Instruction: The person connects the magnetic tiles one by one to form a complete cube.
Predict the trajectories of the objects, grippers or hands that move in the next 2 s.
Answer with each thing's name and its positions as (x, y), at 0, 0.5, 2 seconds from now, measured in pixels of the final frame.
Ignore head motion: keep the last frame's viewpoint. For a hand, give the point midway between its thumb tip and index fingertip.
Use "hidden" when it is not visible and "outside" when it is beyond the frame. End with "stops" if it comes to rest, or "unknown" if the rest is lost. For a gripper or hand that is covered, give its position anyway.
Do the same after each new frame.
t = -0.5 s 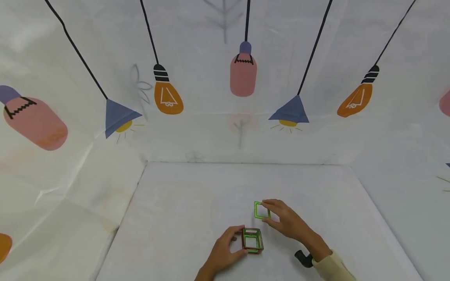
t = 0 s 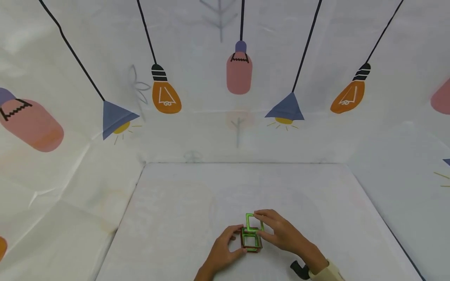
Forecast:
green square magnetic tile: (255, 222) (250, 235) (251, 236)
right hand: (257, 228) (252, 241) (252, 242)

